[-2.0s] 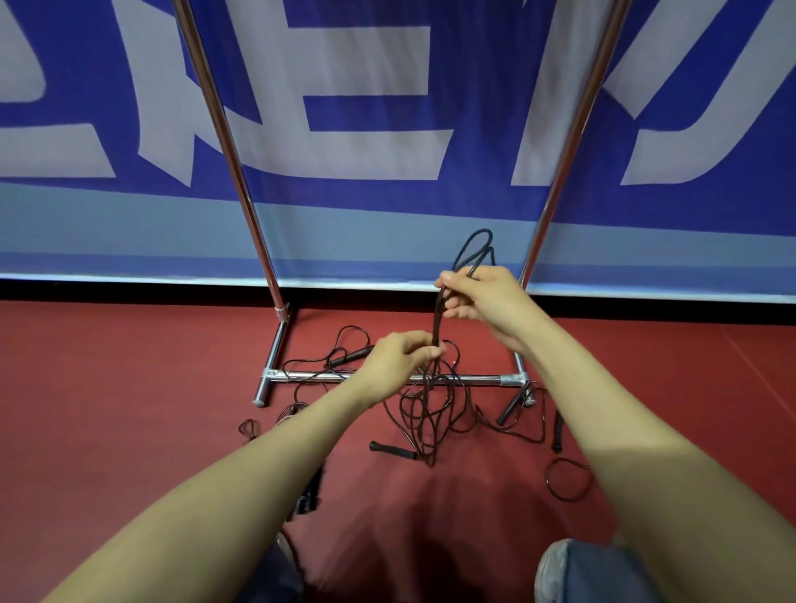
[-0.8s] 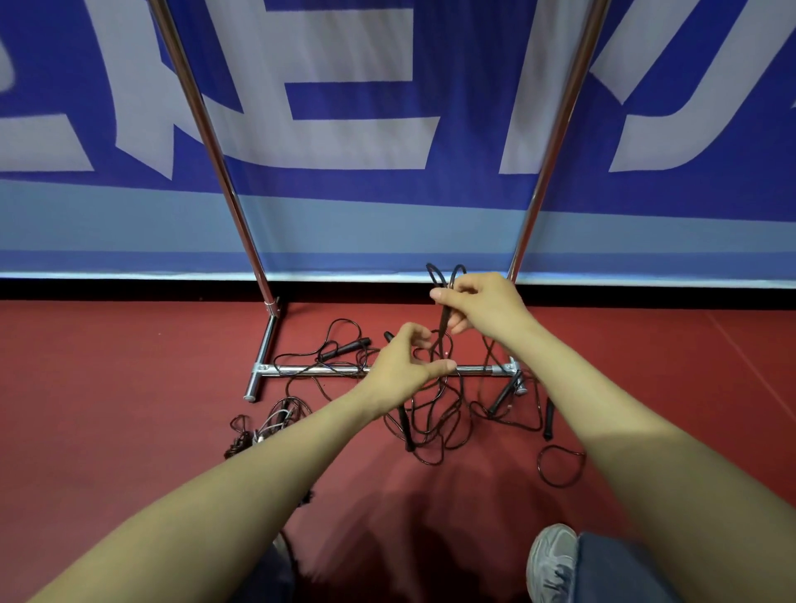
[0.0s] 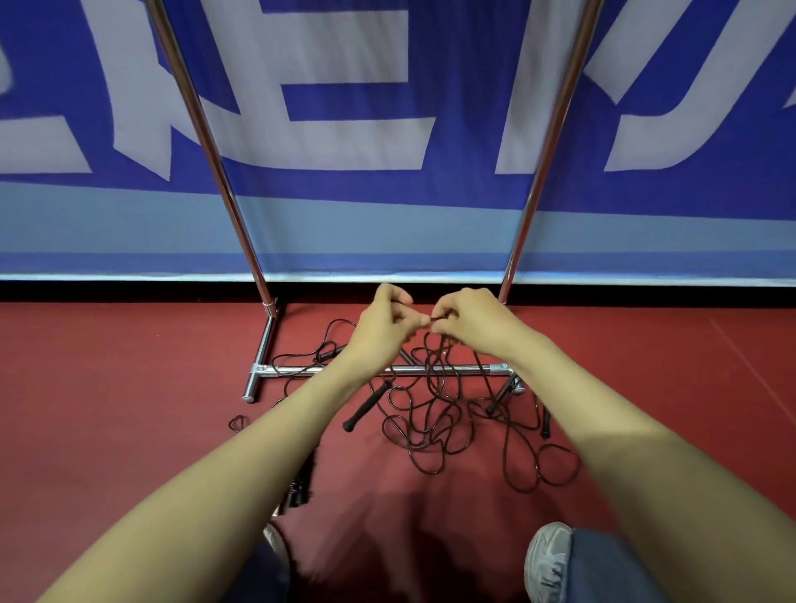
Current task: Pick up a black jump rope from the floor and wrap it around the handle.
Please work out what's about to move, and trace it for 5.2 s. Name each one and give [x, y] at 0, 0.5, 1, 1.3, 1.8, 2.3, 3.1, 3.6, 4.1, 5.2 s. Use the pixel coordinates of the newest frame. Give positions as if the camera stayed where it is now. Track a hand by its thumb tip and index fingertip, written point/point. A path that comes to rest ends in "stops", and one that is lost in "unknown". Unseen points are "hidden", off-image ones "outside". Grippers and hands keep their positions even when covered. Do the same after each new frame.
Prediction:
black jump rope: [430, 367] [433, 363] [430, 351] [432, 352] [434, 353] [418, 353] [417, 357] [415, 352] [423, 350] [398, 335]
left hand: [426, 314]/[414, 304] [394, 310]/[389, 309] [402, 356]/[400, 339] [420, 342]/[423, 321] [407, 305]/[395, 307] [392, 266]/[381, 282] [421, 308]/[410, 316] [368, 253]/[361, 264] [433, 298]/[404, 313] [400, 280]/[397, 286]
right hand: [426, 325]/[429, 324] [449, 325]/[441, 267] [442, 281]/[438, 285] [449, 275]/[444, 279] [460, 301]/[456, 297] [427, 328]/[443, 331] [426, 308]/[431, 299] [473, 347]/[471, 356] [433, 308]/[436, 314] [488, 317]/[468, 312]

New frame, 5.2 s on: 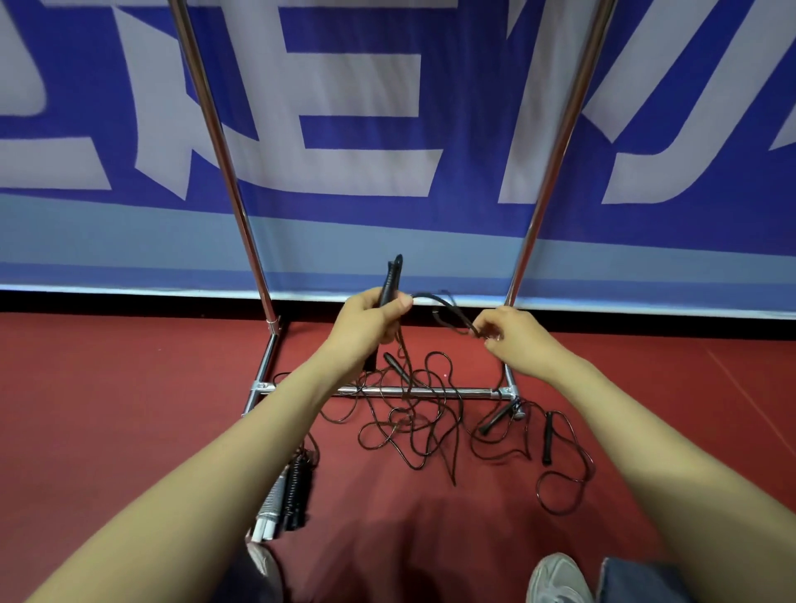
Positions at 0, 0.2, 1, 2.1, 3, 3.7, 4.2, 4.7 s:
black jump rope: [405, 354] [399, 350] [401, 345] [409, 378] [412, 374] [409, 364] [425, 358] [399, 335]
left hand: [410, 301]/[407, 306] [385, 295]/[383, 302] [392, 284]/[390, 289] [386, 327]/[378, 326] [387, 304]/[385, 298] [394, 263]/[392, 251] [429, 324]/[432, 313] [370, 256]/[370, 256]
right hand: [493, 340]/[473, 334] [487, 326]/[482, 327] [454, 352]/[456, 354] [446, 344]/[445, 352] [451, 330]/[451, 341] [442, 333]/[450, 339] [434, 319]/[431, 324] [435, 319]/[442, 339]

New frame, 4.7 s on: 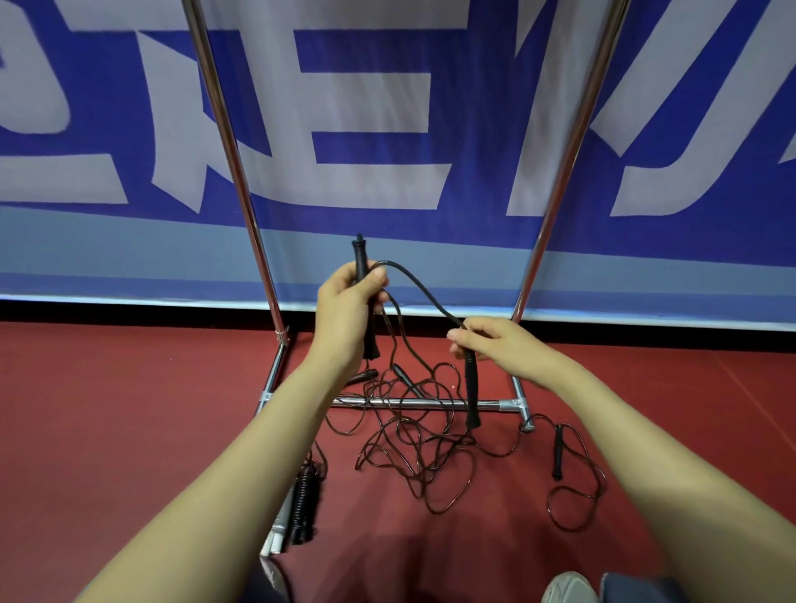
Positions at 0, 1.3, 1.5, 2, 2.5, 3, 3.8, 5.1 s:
black jump rope: [410, 348] [444, 346] [448, 338] [458, 327] [462, 305] [473, 308] [434, 314] [443, 319]
left hand: [382, 271]/[383, 271] [433, 330]/[425, 320] [435, 329]/[428, 319] [429, 322]/[433, 337] [427, 322]/[428, 327] [465, 324]/[461, 299] [416, 292]/[413, 301] [434, 307]/[428, 289]
right hand: [446, 332]/[453, 352] [438, 326]/[435, 328] [440, 332]/[430, 318] [473, 340]/[442, 314] [499, 320]/[464, 282] [481, 270]/[492, 243] [428, 331]/[427, 274] [424, 342]/[437, 311]

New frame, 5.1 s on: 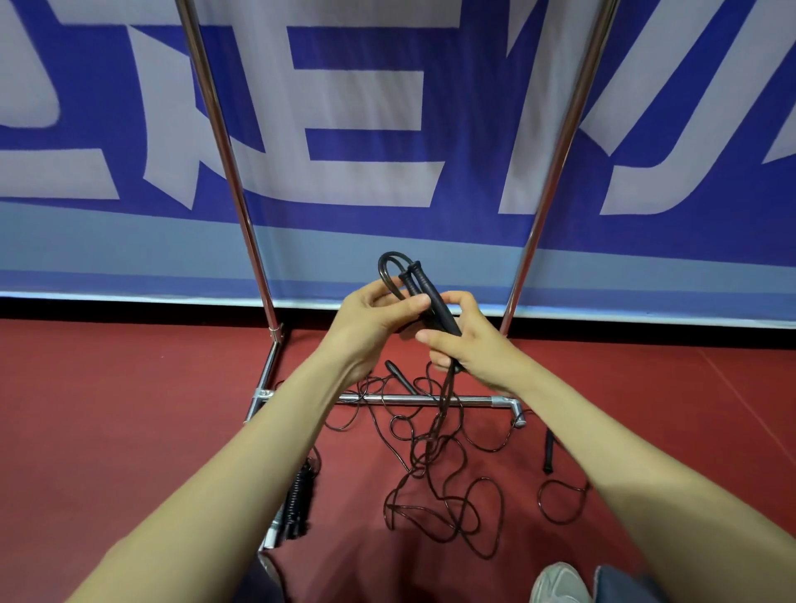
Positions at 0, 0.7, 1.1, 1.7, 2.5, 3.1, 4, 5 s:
black jump rope: [435, 313] [420, 319] [404, 308] [406, 310] [459, 272] [389, 377] [440, 304] [401, 385]
left hand: [425, 302]/[420, 284] [414, 297]/[412, 296] [396, 280]/[386, 276] [398, 281]/[390, 278] [434, 321]/[435, 347] [384, 353]/[381, 357] [434, 307]/[450, 330] [398, 358]/[393, 358]
right hand: [416, 337]/[429, 306] [399, 348]/[413, 321] [408, 332]/[396, 314] [399, 334]/[405, 325] [444, 286]/[439, 299] [423, 411]/[422, 412] [455, 331]/[450, 307] [430, 391]/[426, 376]

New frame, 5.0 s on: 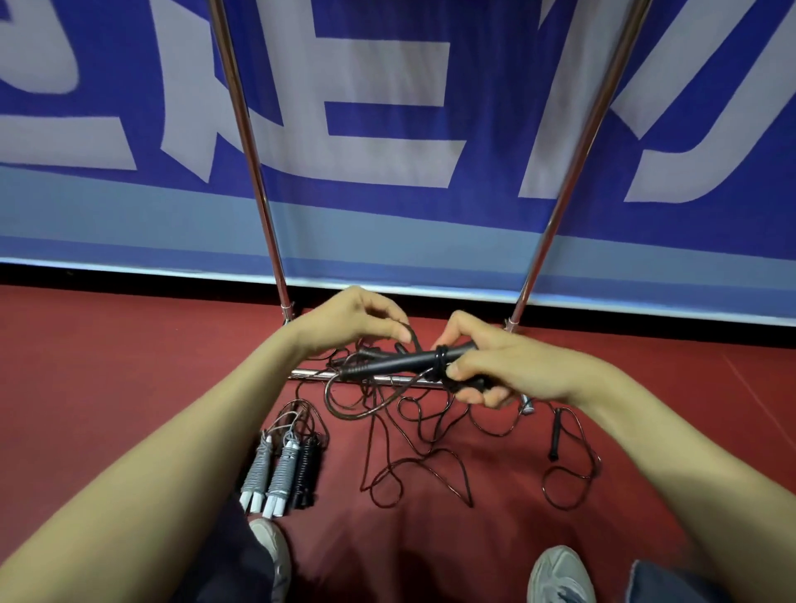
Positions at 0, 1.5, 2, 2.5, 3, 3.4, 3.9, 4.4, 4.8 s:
black jump rope: [417, 363] [428, 263] [431, 270] [427, 272] [430, 267] [432, 265] [458, 255] [461, 260] [425, 375]
left hand: [414, 336]/[409, 336] [431, 282]/[439, 282] [434, 280]/[443, 285] [426, 277]/[439, 294] [427, 280]/[441, 286] [431, 283]/[437, 285] [445, 283]/[457, 271] [412, 299]/[423, 321] [434, 343]/[429, 340]
right hand: [446, 369]/[443, 355] [440, 288]/[432, 281] [452, 293]/[459, 291] [434, 310]/[446, 293] [445, 292]/[441, 303] [440, 274]/[450, 272] [452, 264]/[454, 253] [467, 255]/[456, 253] [441, 382]/[453, 365]

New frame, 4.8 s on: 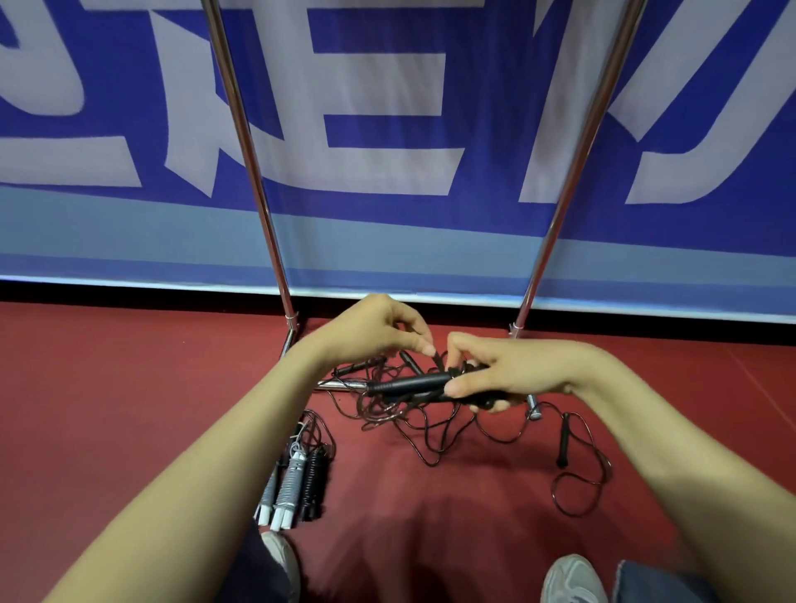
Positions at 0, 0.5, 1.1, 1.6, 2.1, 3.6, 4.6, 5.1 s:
black jump rope: [429, 385] [459, 283] [450, 286] [435, 318] [449, 314] [464, 280] [458, 270] [437, 326]
left hand: [437, 353]/[432, 350] [454, 291]/[470, 316] [444, 310]/[450, 318] [443, 343]/[453, 323] [443, 317]/[435, 317] [461, 298]/[464, 312] [447, 299]/[442, 311] [432, 339]/[424, 336]
right hand: [446, 392]/[457, 375] [470, 297]/[471, 268] [466, 298]/[461, 293] [445, 304]/[464, 318] [453, 323]/[449, 295] [470, 289]/[471, 272] [469, 272]/[459, 274] [448, 308]/[442, 329]

